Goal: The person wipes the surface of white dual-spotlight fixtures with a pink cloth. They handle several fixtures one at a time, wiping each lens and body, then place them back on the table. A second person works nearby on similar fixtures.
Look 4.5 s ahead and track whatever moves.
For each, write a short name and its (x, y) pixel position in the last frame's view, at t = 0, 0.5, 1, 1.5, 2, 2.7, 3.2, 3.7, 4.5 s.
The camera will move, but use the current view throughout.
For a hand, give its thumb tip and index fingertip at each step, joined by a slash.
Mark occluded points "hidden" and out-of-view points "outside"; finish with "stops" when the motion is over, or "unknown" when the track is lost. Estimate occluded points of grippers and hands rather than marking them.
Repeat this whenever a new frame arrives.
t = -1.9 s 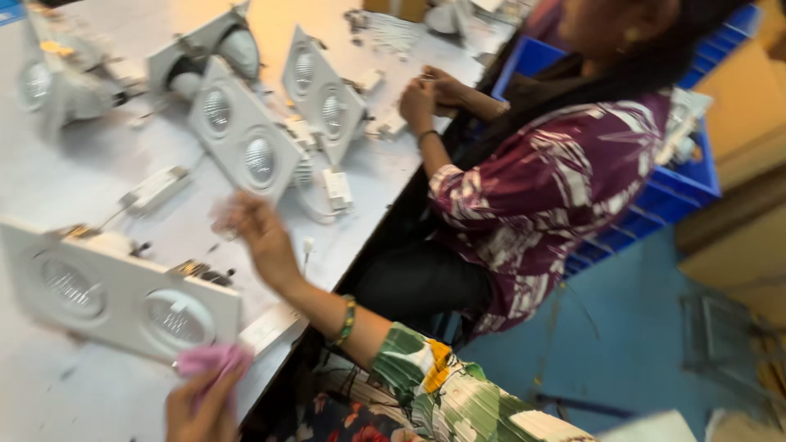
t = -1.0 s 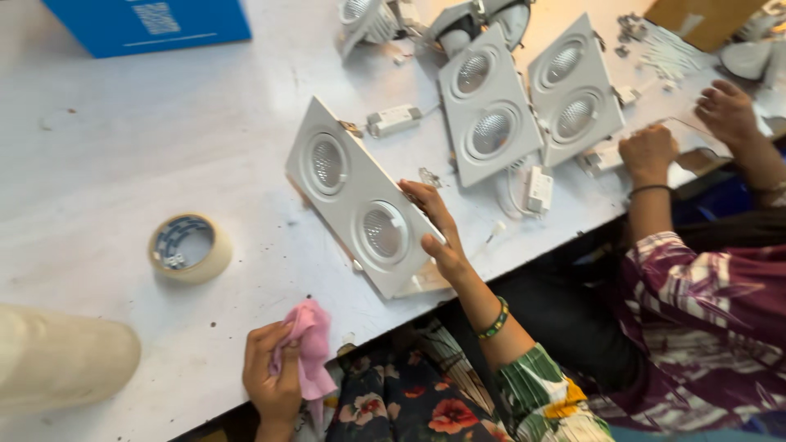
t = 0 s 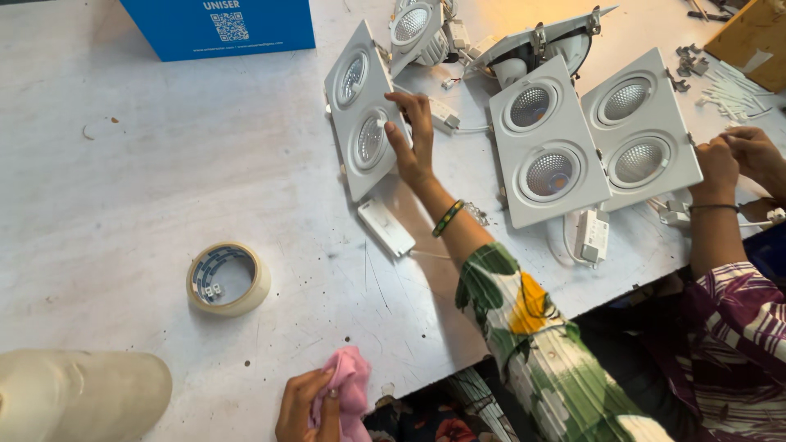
pink cloth: (348, 390) (348, 369) (345, 372) (328, 382) (316, 393) (335, 395) (338, 401) (331, 389) outside
white dual-spotlight fixture: (365, 110) (366, 70) (393, 56) stops
white dual-spotlight fixture: (545, 141) (545, 141) (545, 141) (545, 141) (543, 149) (474, 196) (443, 217) (441, 207) (440, 246)
left hand: (334, 381)/(336, 367) (330, 358)/(332, 346) (323, 356)/(325, 344) (321, 367)/(322, 357) (297, 383)/(296, 370) (315, 379)/(312, 365) (319, 382)/(318, 369) (310, 377)/(310, 357) outside
right hand: (386, 126)/(388, 98) (388, 79)/(388, 59) (407, 61)/(451, 11) (611, 209)/(635, 173) (583, 178)/(596, 141) (520, 226)/(510, 192) (493, 203)/(468, 213) (475, 200)/(455, 205) (190, 396)/(175, 288)

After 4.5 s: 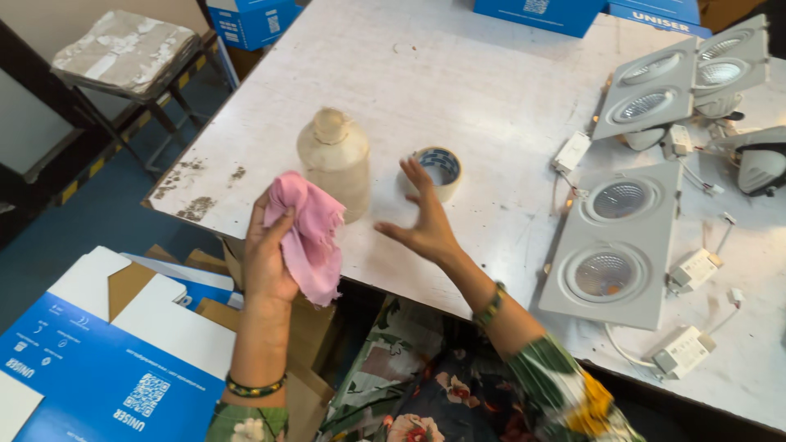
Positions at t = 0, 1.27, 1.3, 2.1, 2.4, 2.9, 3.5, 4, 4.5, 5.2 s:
pink cloth: (309, 233) (423, 275) (423, 276) (369, 270) (363, 269) (416, 273) (444, 289) (567, 227) (536, 263) (467, 194)
white dual-spotlight fixture: (612, 241) (612, 241) (612, 241) (612, 241) (612, 241) (612, 241) (598, 263) (574, 263) (581, 267) (587, 268)
off-white plastic bottle: (335, 166) (520, 145) (521, 145) (538, 159) (472, 135) (462, 128) stops
left hand: (289, 211)/(281, 183) (416, 255)/(426, 227) (417, 255)/(427, 227) (362, 258)/(365, 228) (340, 246)/(361, 228) (405, 258)/(418, 230) (434, 277)/(448, 250) (528, 247)/(568, 224) (514, 268)/(558, 273) (548, 211)/(548, 206)
right hand: (378, 226)/(415, 157) (498, 177)/(477, 173) (499, 178)/(479, 174) (503, 162)/(566, 134) (461, 168)/(506, 134) (676, 223)/(681, 217) (642, 284)/(619, 279) (620, 291)/(592, 281) (626, 298)/(597, 283) (628, 296)/(600, 286)

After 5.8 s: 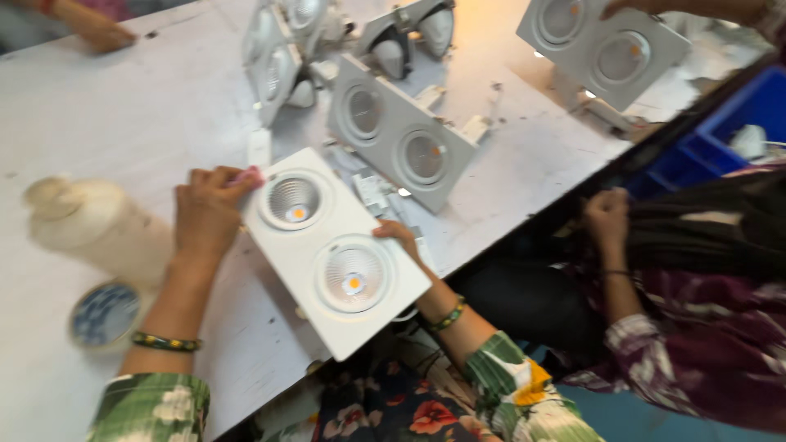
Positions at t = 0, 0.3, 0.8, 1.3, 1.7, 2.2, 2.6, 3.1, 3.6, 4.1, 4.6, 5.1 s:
pink cloth: (249, 178) (278, 270) (308, 241) (293, 258) (252, 341) (288, 268) (312, 234) (250, 339) (367, 273) (346, 321) (344, 322) (364, 296)
white dual-spotlight fixture: (329, 246) (331, 238) (330, 237) (315, 260) (312, 259) (307, 255) (305, 253) (305, 243) (306, 244) (305, 244) (301, 246) (291, 250)
left hand: (246, 189)/(259, 179) (286, 283)/(307, 255) (308, 255)/(329, 229) (287, 274)/(312, 245) (298, 306)/(305, 268) (302, 290)/(322, 265) (324, 252)/(333, 237) (301, 313)/(321, 293) (361, 305)/(375, 262) (359, 338)/(378, 306) (357, 337)/(378, 323) (374, 315)/(391, 296)
right hand: (379, 229)/(354, 230) (382, 223)/(356, 225) (380, 223)/(361, 230) (385, 211)/(355, 218) (376, 250)/(356, 249) (374, 231)/(361, 242) (368, 218)/(372, 241) (376, 207)/(375, 239) (377, 206)/(374, 233) (373, 209)/(369, 239) stops

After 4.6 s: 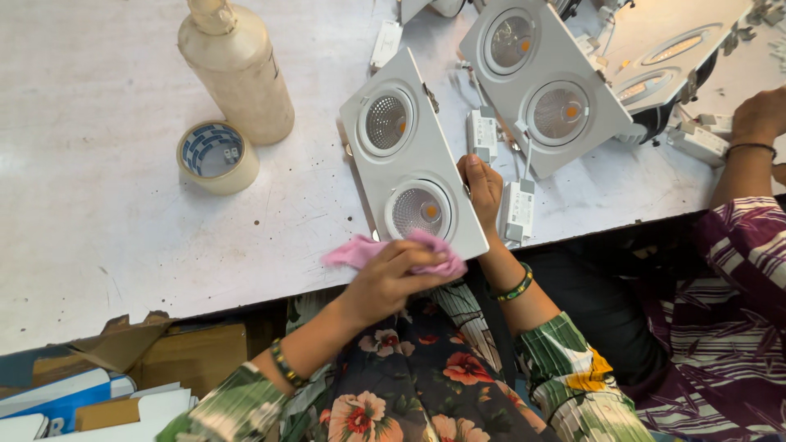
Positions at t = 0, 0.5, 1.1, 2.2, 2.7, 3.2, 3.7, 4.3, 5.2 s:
pink cloth: (415, 254) (448, 238) (342, 213) (390, 232) (440, 206) (380, 199) (383, 209) (354, 234) (384, 227)
white dual-spotlight fixture: (408, 166) (404, 164) (408, 164) (409, 165) (407, 160) (406, 167) (406, 168) (374, 170) (389, 178)
left hand: (420, 273)/(449, 269) (449, 260)/(477, 249) (358, 227)/(380, 210) (390, 250)/(417, 223) (432, 233)/(451, 196) (371, 222)/(395, 207) (372, 234)/(398, 205) (356, 232)/(379, 208) (378, 252)/(401, 222)
right hand: (476, 157)/(462, 187) (478, 156)/(459, 187) (474, 156)/(460, 183) (481, 159)/(460, 188) (475, 156)/(462, 185) (477, 154)/(462, 187) (456, 169)/(452, 183) (432, 185)/(406, 176) (445, 188)/(431, 185)

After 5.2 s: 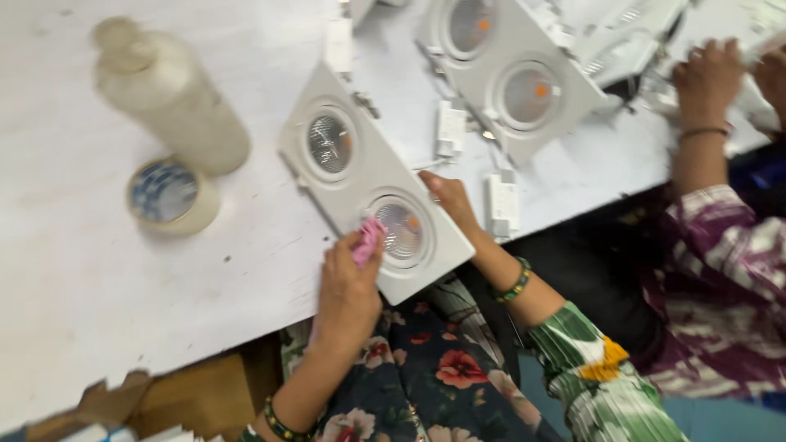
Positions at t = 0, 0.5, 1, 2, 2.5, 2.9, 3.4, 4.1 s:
pink cloth: (367, 241) (407, 232) (351, 221) (359, 254) (369, 193) (335, 246) (345, 128) (294, 113)
white dual-spotlight fixture: (366, 185) (375, 181) (375, 180) (379, 175) (377, 178) (375, 184) stops
left hand: (365, 267)/(383, 233) (404, 257)/(427, 232) (340, 236)/(368, 219) (353, 270)/(380, 243) (380, 212)/(383, 193) (345, 238)/(360, 222) (354, 167)/(373, 127) (300, 130)/(315, 115)
right hand: (425, 189)/(411, 185) (442, 167)/(421, 188) (443, 168)/(419, 186) (447, 159)/(430, 181) (445, 164)/(425, 184) (458, 166)/(430, 167) (437, 167)/(417, 186) (433, 169)/(416, 189)

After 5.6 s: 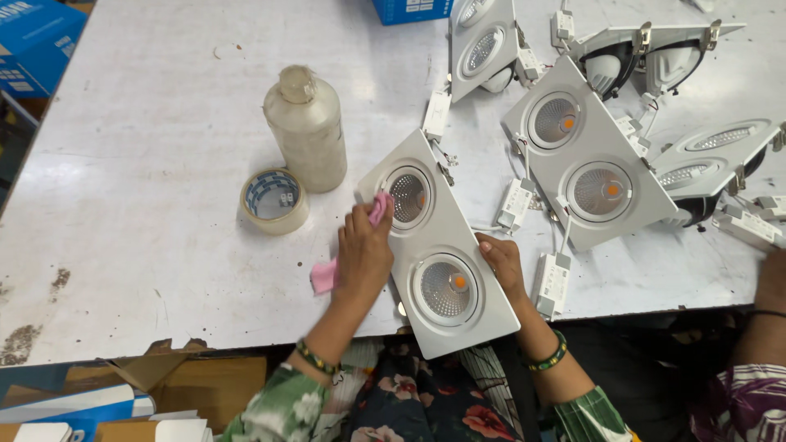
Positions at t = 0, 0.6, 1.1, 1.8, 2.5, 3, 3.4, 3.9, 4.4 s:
pink cloth: (378, 207) (378, 202) (390, 169) (393, 171) (366, 180) (414, 136) (380, 146) (356, 155) (378, 215)
left hand: (378, 232)/(392, 197) (379, 221)/(391, 189) (391, 197)/(406, 163) (396, 197)/(409, 162) (357, 200)/(383, 178) (400, 162)/(430, 127) (384, 170)/(395, 133) (349, 177)/(369, 148) (369, 245)/(395, 212)
right hand: (484, 243)/(464, 256) (483, 247)/(461, 237) (480, 243)/(461, 234) (480, 238)/(471, 247) (484, 237)/(467, 246) (482, 242)/(464, 241) (483, 242)/(464, 241) (488, 239)/(467, 242) (485, 241)/(468, 246)

